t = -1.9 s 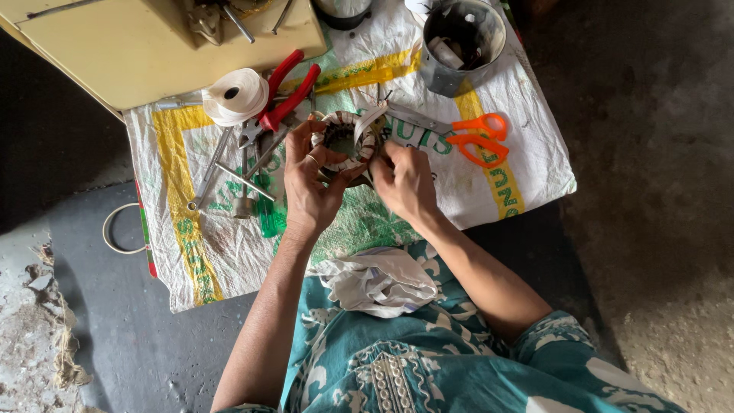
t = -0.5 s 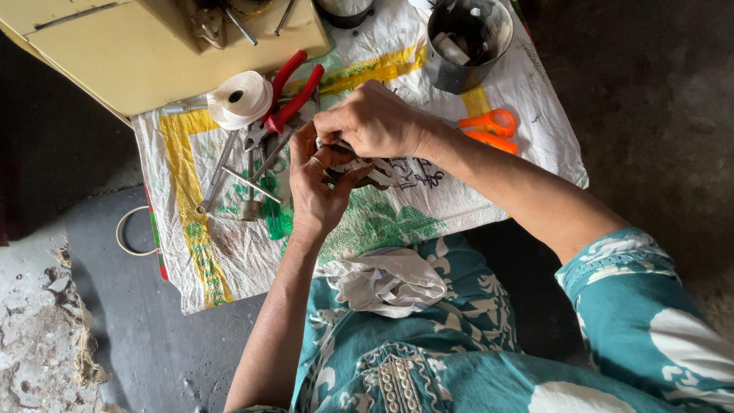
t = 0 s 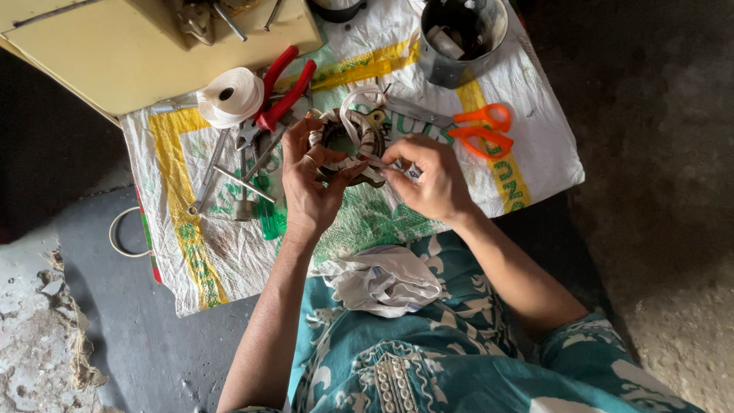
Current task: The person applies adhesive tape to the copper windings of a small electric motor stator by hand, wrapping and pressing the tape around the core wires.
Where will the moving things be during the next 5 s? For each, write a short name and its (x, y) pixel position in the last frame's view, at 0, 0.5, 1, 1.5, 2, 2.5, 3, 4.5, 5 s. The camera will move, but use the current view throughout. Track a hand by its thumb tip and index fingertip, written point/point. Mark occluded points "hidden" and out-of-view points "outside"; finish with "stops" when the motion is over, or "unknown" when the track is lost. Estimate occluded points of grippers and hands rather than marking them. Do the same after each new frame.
strip of white tape: (353, 111) (348, 115) (347, 117) (357, 113) (356, 116) (357, 116) (359, 115) (347, 128) (324, 140)
left hand: (356, 168)/(341, 159) (360, 170)/(341, 160) (357, 170)/(340, 161) (356, 170)/(342, 159) (360, 170)/(342, 162) (347, 175)/(341, 159) (342, 179)/(343, 157) (341, 131)/(333, 125) (313, 128)/(292, 119)
right hand: (389, 169)/(390, 164) (382, 172)/(377, 159) (384, 170)/(377, 158) (384, 162)/(383, 168) (389, 151)/(387, 156) (364, 179)/(377, 164) (361, 181)/(372, 172) (365, 175)/(380, 174) (365, 175)/(383, 175)

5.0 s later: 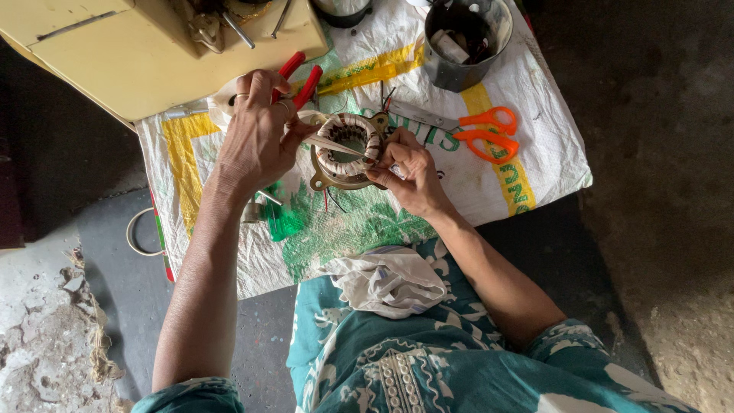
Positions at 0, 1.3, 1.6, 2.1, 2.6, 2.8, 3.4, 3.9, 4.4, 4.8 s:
strip of white tape: (327, 142) (354, 150) (355, 148) (358, 151) (357, 150) (357, 153) (357, 152) (357, 151) (331, 145) (330, 140)
left hand: (317, 131)/(296, 122) (337, 149)/(342, 131) (337, 148)/(342, 128) (358, 142)/(358, 131) (349, 145)/(346, 134) (344, 149)/(345, 139) (338, 148)/(343, 138) (343, 150)/(345, 139) (358, 188)/(350, 164) (355, 178)/(354, 155)

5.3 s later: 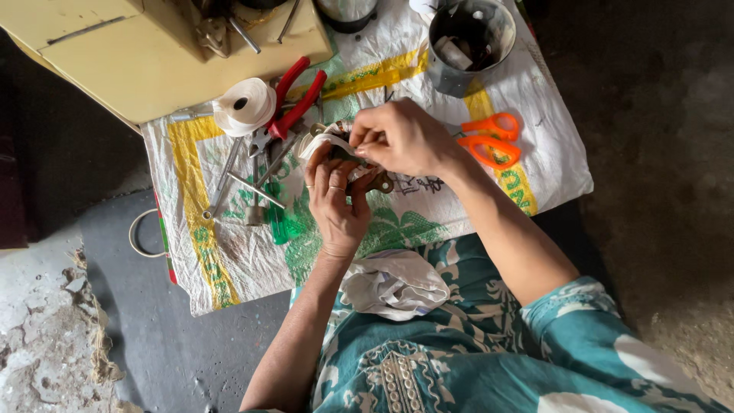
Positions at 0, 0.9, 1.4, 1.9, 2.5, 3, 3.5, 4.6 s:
strip of white tape: (330, 139) (321, 128) (321, 123) (319, 126) (317, 126) (334, 125) (341, 130) (341, 129)
right hand: (362, 150)/(360, 147) (357, 142)/(355, 136) (366, 149)/(359, 142) (366, 153)/(354, 153) (348, 144)/(344, 139) (386, 181)/(385, 168) (406, 169)/(414, 163) (367, 182)/(376, 175)

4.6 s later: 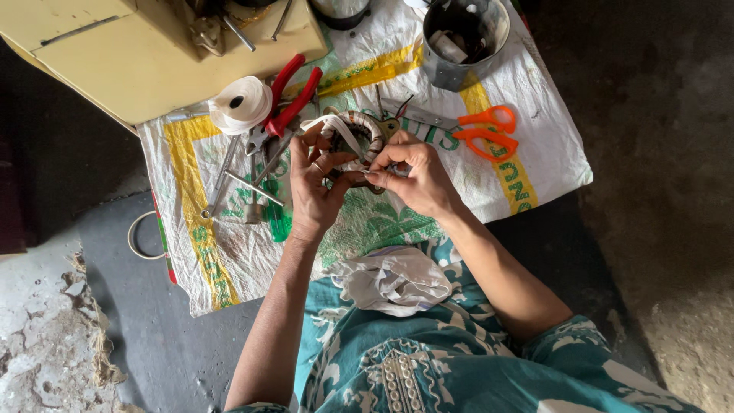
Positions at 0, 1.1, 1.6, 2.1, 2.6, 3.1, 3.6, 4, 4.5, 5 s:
strip of white tape: (341, 128) (346, 129) (340, 133) (341, 134) (343, 133) (336, 124) (321, 119) (316, 126) (335, 126) (329, 137)
right hand: (367, 181)/(376, 175) (392, 166)/(395, 167) (397, 161)/(397, 162) (380, 175)/(379, 170) (383, 172)/(385, 172) (362, 147)/(361, 142) (355, 146)/(350, 140) (356, 142)/(346, 140) (342, 107)/(338, 108) (339, 122)/(342, 120)

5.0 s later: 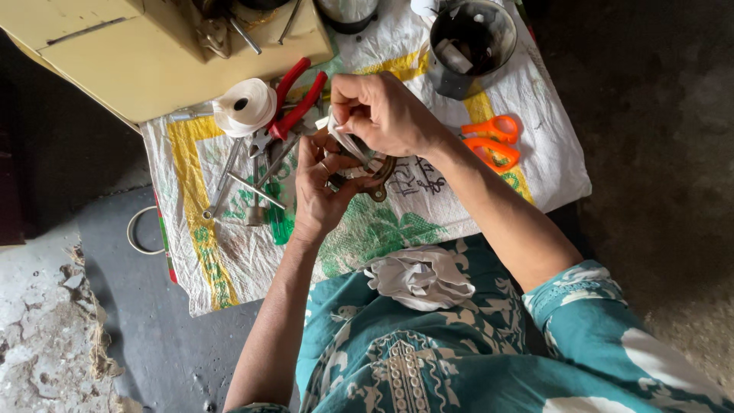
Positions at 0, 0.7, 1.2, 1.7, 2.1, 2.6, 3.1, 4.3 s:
strip of white tape: (342, 137) (339, 131) (340, 126) (339, 122) (339, 124) (335, 129) (331, 118) (354, 126)
left hand: (373, 186)/(358, 162) (360, 151)/(356, 153) (341, 133)/(343, 135) (339, 113)/(335, 122) (331, 111)/(330, 109) (324, 109)/(325, 113) (316, 88)/(314, 88) (366, 178)/(350, 158)
right hand: (351, 122)/(356, 120) (332, 124)/(342, 108) (362, 158)/(363, 137) (361, 155)/(363, 148) (351, 156)/(357, 140) (353, 165)/(354, 155) (354, 157)/(352, 146) (349, 142)/(367, 142)

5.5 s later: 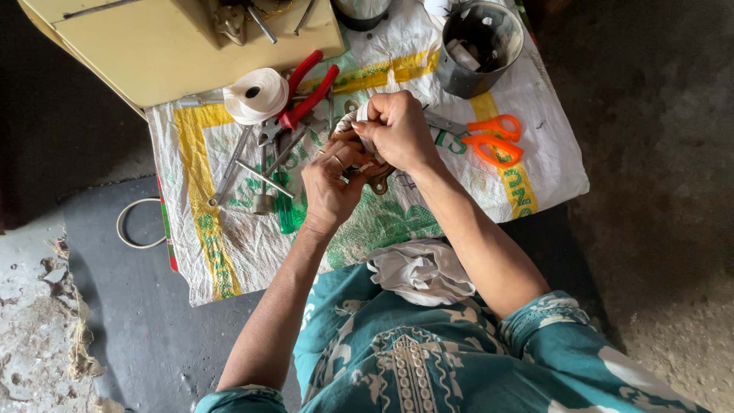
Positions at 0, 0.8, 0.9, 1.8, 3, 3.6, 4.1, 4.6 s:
strip of white tape: (364, 114) (363, 115) (364, 117) (388, 129) (403, 139) (412, 181) (382, 164) (382, 162)
left hand: (368, 169)/(361, 162) (376, 168)/(351, 143) (377, 168)/(350, 133) (373, 170)/(368, 156) (370, 173)/(373, 161) stops
right hand: (354, 125)/(374, 131) (356, 132)/(377, 136) (356, 136)/(372, 138) (374, 166)/(374, 162) (388, 193)/(390, 185) (454, 142)/(462, 139) (377, 165)/(386, 172) (389, 167)/(396, 162)

